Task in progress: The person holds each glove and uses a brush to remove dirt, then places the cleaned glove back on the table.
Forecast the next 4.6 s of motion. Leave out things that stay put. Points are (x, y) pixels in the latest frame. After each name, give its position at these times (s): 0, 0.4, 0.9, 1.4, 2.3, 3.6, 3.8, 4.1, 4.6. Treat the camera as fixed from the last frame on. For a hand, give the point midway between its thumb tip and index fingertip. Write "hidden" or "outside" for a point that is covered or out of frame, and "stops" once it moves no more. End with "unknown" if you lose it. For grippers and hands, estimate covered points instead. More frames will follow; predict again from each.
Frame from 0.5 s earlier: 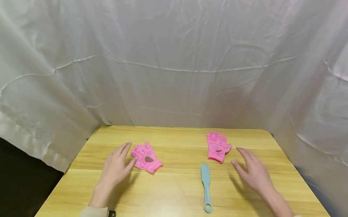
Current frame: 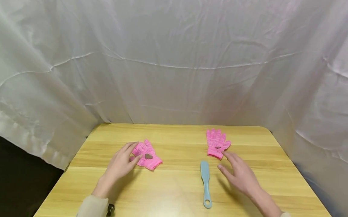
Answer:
pink knit glove: (147, 156) (147, 156) (147, 156) (147, 156) (148, 155) (155, 154) (160, 153) (168, 152) (182, 152)
light blue brush: (206, 182) (206, 182) (206, 182) (206, 182) (207, 179) (206, 168) (208, 163) (209, 153) (204, 144)
left hand: (141, 149) (142, 148) (144, 148) (146, 148) (145, 151) (156, 150) (161, 151) (169, 150) (183, 148)
right hand: (220, 158) (213, 167) (208, 175) (207, 177) (206, 179) (208, 171) (207, 167) (208, 159) (198, 151)

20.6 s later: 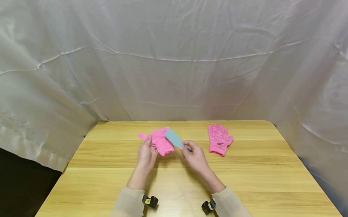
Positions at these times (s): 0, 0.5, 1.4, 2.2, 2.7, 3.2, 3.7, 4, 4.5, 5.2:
pink knit glove: (161, 141) (164, 142) (161, 141) (167, 142) (171, 144) (175, 142) (177, 140) (177, 141) (175, 144) (177, 149)
light blue brush: (178, 142) (177, 145) (178, 144) (185, 141) (186, 140) (189, 137) (191, 135) (191, 135) (188, 136) (191, 136)
left hand: (153, 135) (157, 136) (153, 135) (161, 135) (167, 136) (163, 140) (171, 141) (174, 142) (172, 144) (175, 146)
right hand: (181, 146) (179, 149) (180, 147) (181, 147) (184, 145) (186, 143) (187, 142) (186, 142) (184, 144) (185, 141)

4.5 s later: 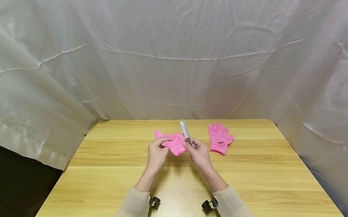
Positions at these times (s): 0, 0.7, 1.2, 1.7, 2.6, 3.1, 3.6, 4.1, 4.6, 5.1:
pink knit glove: (175, 143) (177, 148) (177, 152) (181, 155) (179, 150) (178, 148) (172, 142) stops
light blue brush: (188, 135) (191, 134) (189, 134) (192, 134) (191, 135) (193, 134) (187, 134) (178, 141) stops
left hand: (172, 143) (175, 145) (177, 145) (181, 149) (177, 143) (173, 141) (165, 136) stops
right hand: (185, 143) (186, 139) (186, 142) (187, 142) (187, 142) (190, 138) (189, 135) (179, 141) stops

